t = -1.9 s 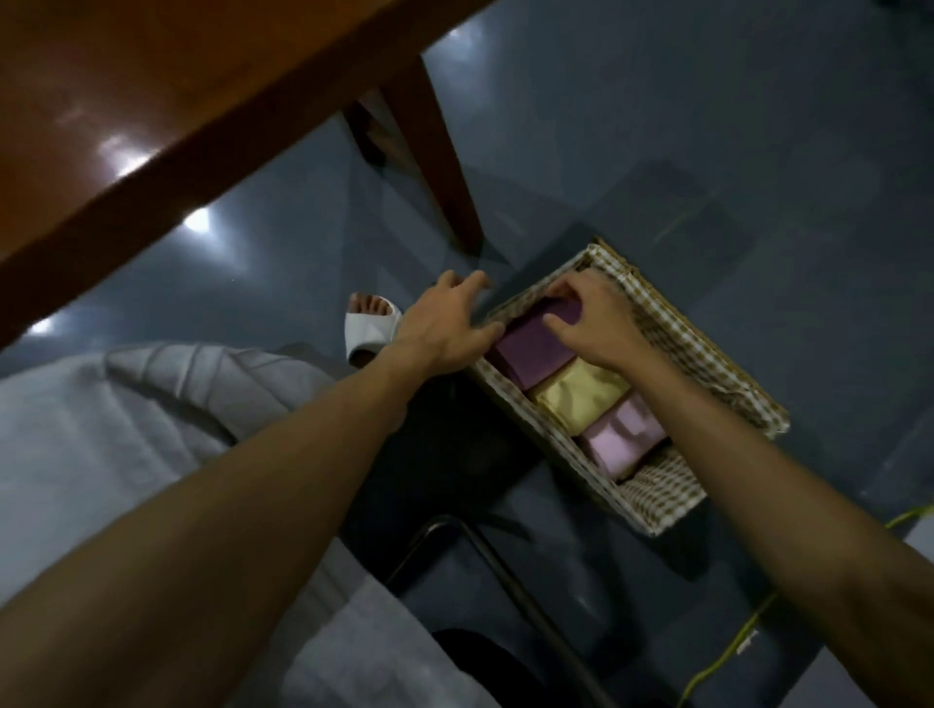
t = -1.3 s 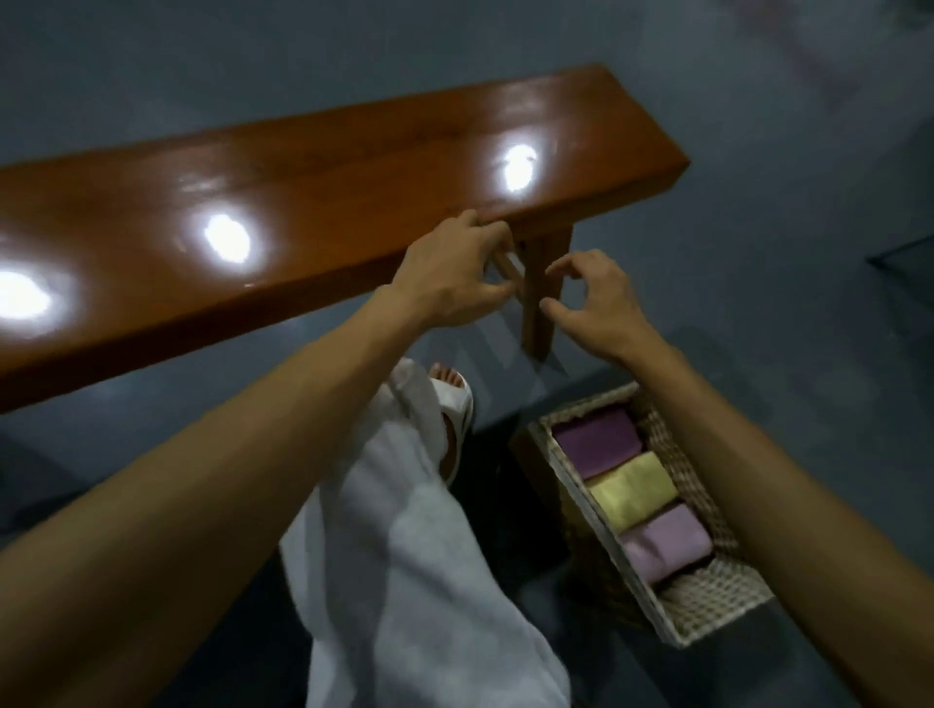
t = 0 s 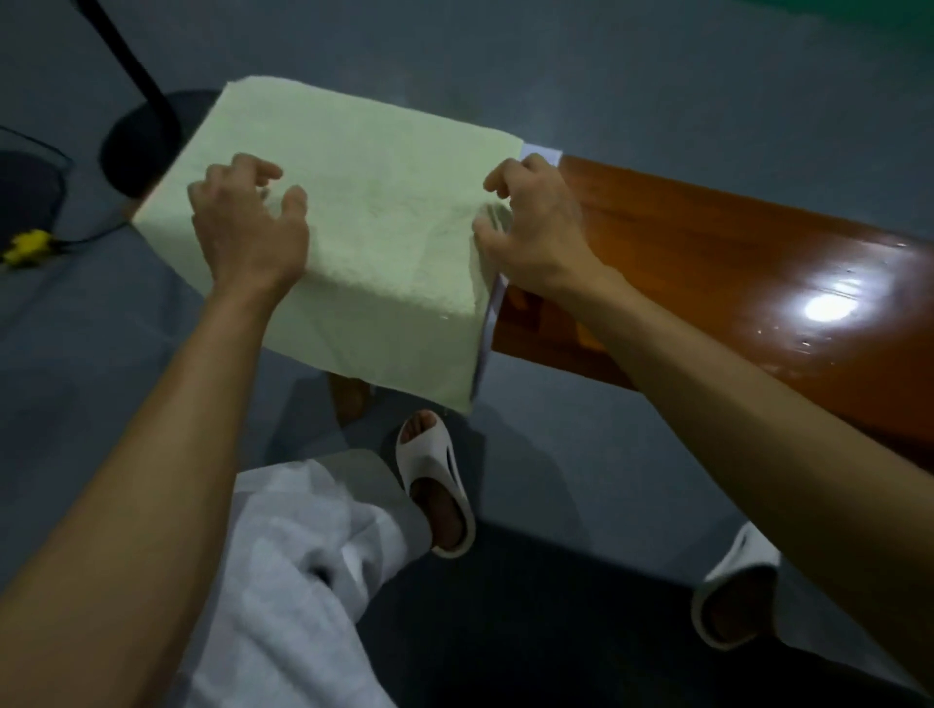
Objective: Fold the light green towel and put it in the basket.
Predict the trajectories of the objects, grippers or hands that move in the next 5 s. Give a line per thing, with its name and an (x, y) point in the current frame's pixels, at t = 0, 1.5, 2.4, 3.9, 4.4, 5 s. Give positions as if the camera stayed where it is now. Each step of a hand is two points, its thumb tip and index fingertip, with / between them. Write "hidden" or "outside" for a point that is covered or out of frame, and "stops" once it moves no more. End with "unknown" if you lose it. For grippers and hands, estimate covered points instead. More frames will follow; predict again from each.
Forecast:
light green towel: (362, 226) (593, 260) (793, 310) (784, 310) (800, 306) (795, 309)
left hand: (293, 185)/(273, 172) (588, 140)/(575, 147) (691, 265)/(680, 278) (641, 274)/(598, 248) (657, 233)/(644, 236) (645, 278)/(652, 233)
right hand: (478, 213)/(488, 183) (820, 219)/(827, 224) (933, 290)/outside outside outside outside

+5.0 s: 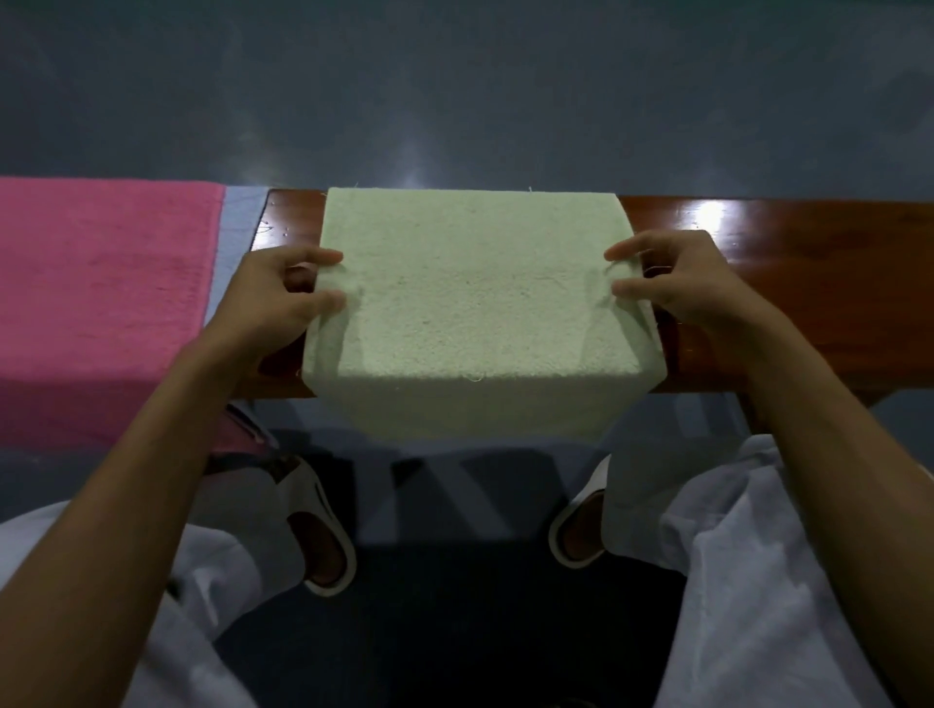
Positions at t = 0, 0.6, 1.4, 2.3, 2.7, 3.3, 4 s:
light green towel: (479, 289) (481, 285) (483, 279) (488, 217) (491, 277) stops
left hand: (342, 296)/(341, 252) (332, 272)/(324, 256) (324, 260)/(327, 264) (316, 239)/(321, 238) (338, 379)/(329, 376) (375, 275)/(372, 270) (470, 251)/(469, 212)
right hand: (615, 287)/(608, 255) (638, 270)/(642, 246) (644, 253)/(641, 245) (674, 234)/(680, 226) (671, 355)/(666, 365) (612, 269)/(608, 267) (501, 250)/(500, 207)

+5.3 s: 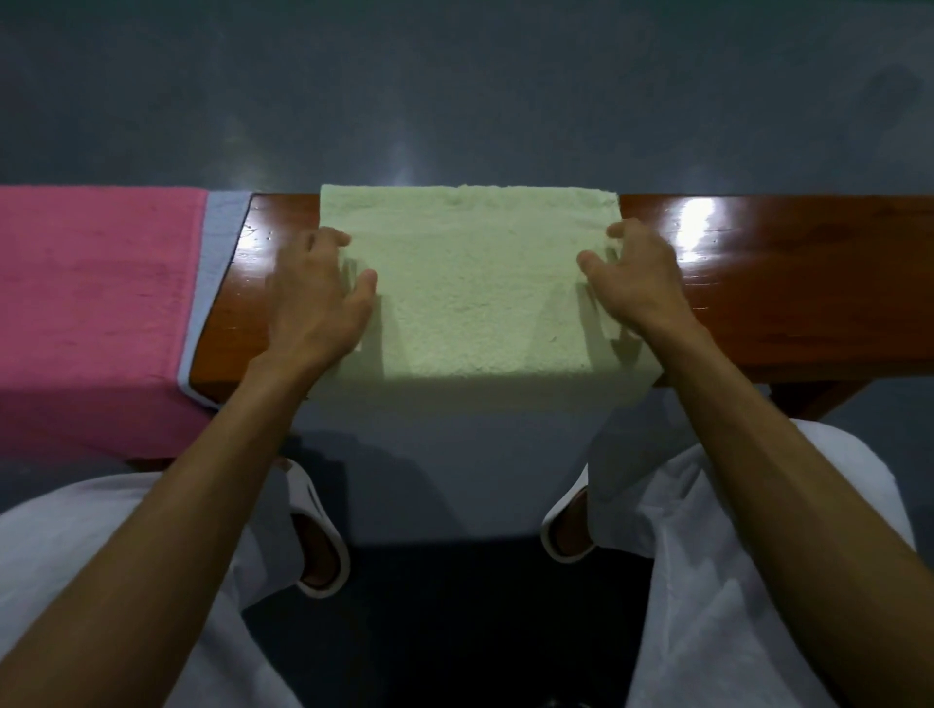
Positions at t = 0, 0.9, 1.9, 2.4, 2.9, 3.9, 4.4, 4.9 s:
light green towel: (474, 289) (480, 289) (477, 290) (483, 289) (476, 242) (471, 274) stops
left hand: (371, 267)/(345, 235) (333, 247)/(313, 244) (321, 265)/(316, 241) (318, 236)/(309, 237) (288, 162)/(282, 153) (356, 269)/(349, 244) (377, 282)/(361, 249) (369, 267)/(363, 248)
right hand: (584, 250)/(606, 233) (628, 232)/(637, 235) (631, 256)/(641, 229) (650, 219)/(652, 208) (656, 132)/(664, 150) (592, 261)/(608, 228) (593, 278)/(599, 256) (590, 281)/(599, 265)

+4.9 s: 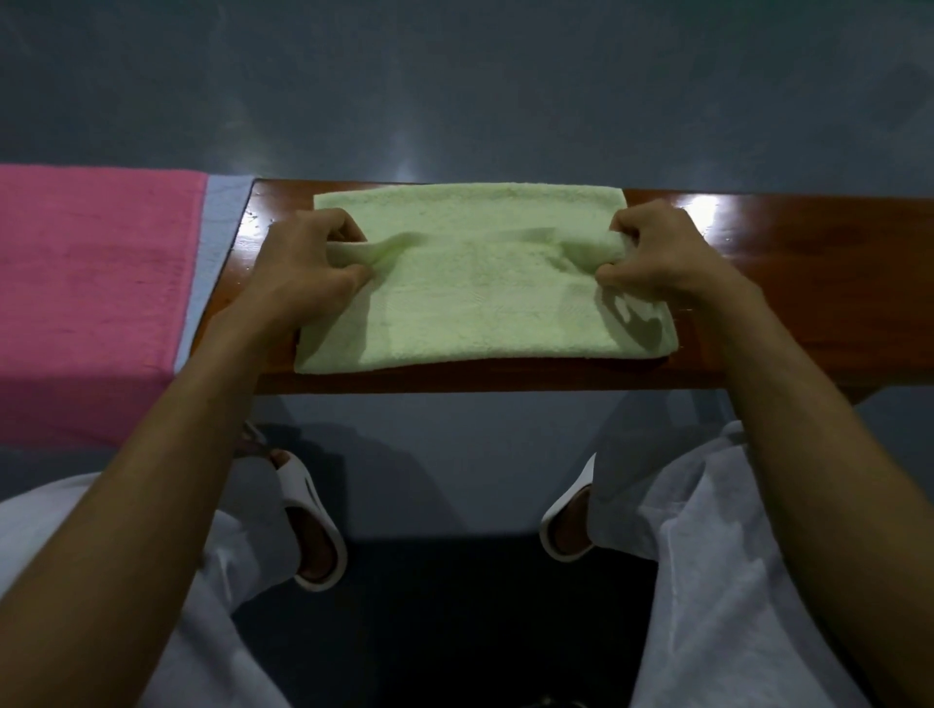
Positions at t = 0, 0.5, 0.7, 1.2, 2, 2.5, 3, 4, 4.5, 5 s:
light green towel: (482, 274) (479, 257) (481, 261) (472, 258) (479, 284) (478, 281) (531, 273) (457, 276) stops
left hand: (374, 258)/(367, 238) (337, 180)/(346, 184) (361, 184)/(341, 166) (458, 249)/(446, 201) (422, 267)/(396, 214) (417, 284)/(396, 257) (469, 259)/(471, 246) (395, 258)/(392, 222) (459, 232)/(454, 192) (444, 239)/(403, 202)
right hand: (600, 278)/(611, 261) (612, 194)/(609, 176) (608, 184)/(615, 172) (471, 249)/(484, 204) (537, 261)/(554, 214) (598, 260)/(641, 246) (657, 216)/(681, 205) (485, 215)/(497, 179) (465, 235)/(483, 179) (475, 240)/(503, 195)

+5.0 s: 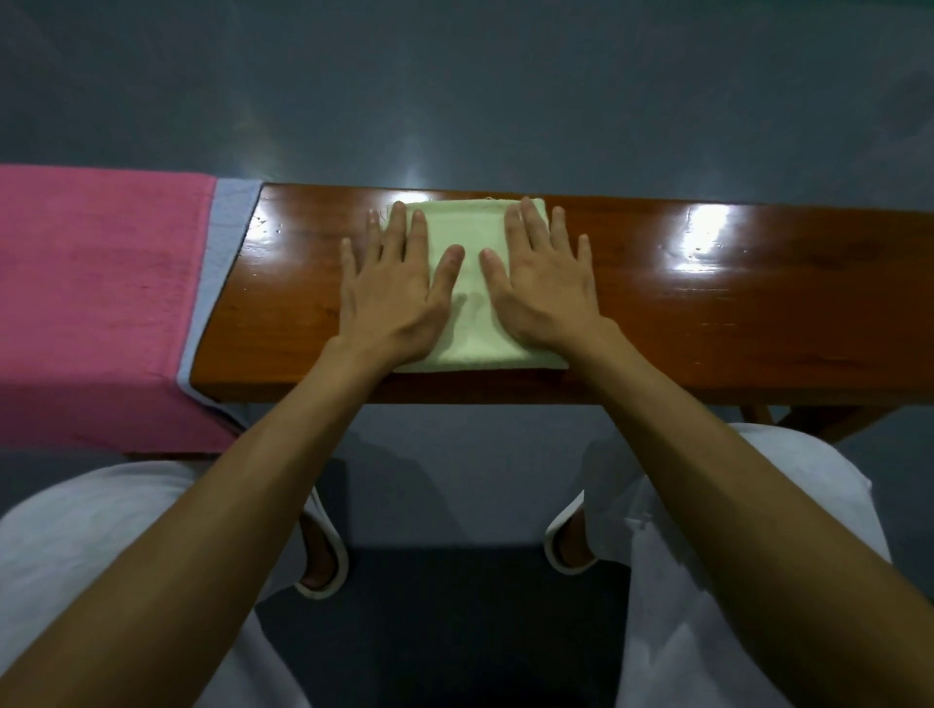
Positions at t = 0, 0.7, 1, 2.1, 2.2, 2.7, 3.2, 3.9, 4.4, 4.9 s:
light green towel: (470, 286) (472, 287) (471, 288) (467, 292) (467, 290) (466, 285) (472, 284) (470, 290) (487, 292) (500, 307)
left hand: (455, 248)/(414, 208) (419, 275)/(441, 273) (450, 387)/(436, 303) (400, 267)/(395, 261) (400, 260)/(389, 258) (387, 228)/(361, 232) (463, 296)/(463, 248) (406, 277)/(404, 239) (431, 292)/(417, 263) (436, 316)/(443, 285)
right hand: (486, 249)/(516, 203) (520, 300)/(519, 250) (502, 359)/(514, 298) (536, 254)/(539, 252) (534, 248)/(539, 256) (524, 237)/(551, 244) (488, 263)/(482, 212) (533, 292)/(522, 243) (549, 285)/(525, 257) (559, 316)/(543, 281)

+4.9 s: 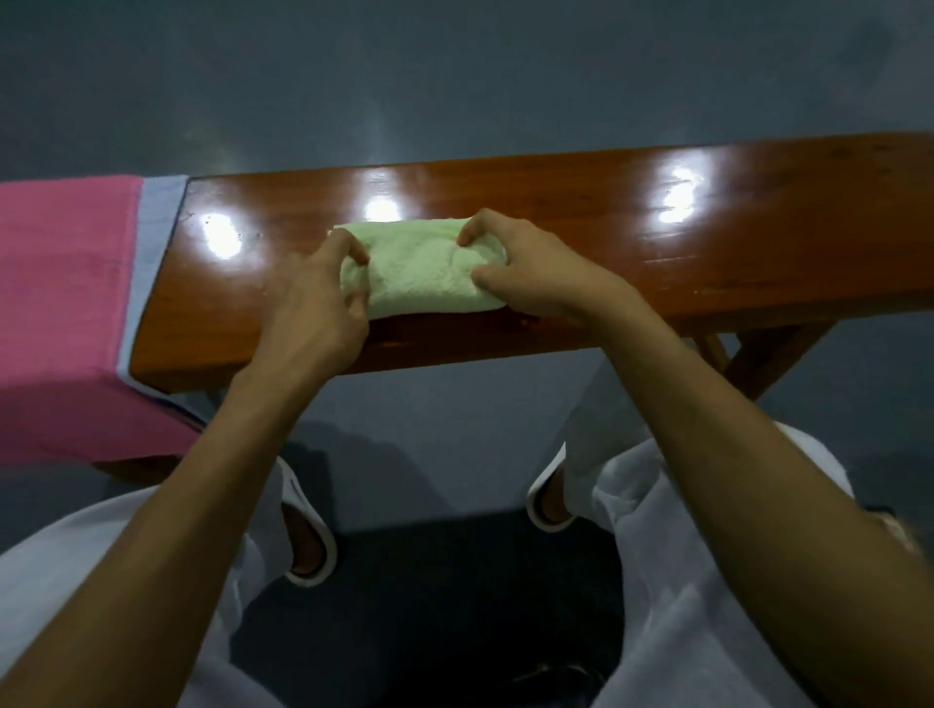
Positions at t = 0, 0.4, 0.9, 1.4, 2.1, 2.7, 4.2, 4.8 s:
light green towel: (423, 267) (448, 271) (585, 263) (807, 304) (901, 460) (924, 678) outside outside
left hand: (362, 284)/(365, 253) (395, 278)/(394, 255) (522, 260)/(525, 239) (742, 292)/(751, 271) (847, 492)/(845, 453) (870, 697)/(872, 667) outside outside
right hand: (479, 269)/(462, 238) (497, 282)/(497, 250) (647, 271)/(646, 237) (876, 332)/(880, 293) outside outside outside/(894, 704) outside/(869, 690)

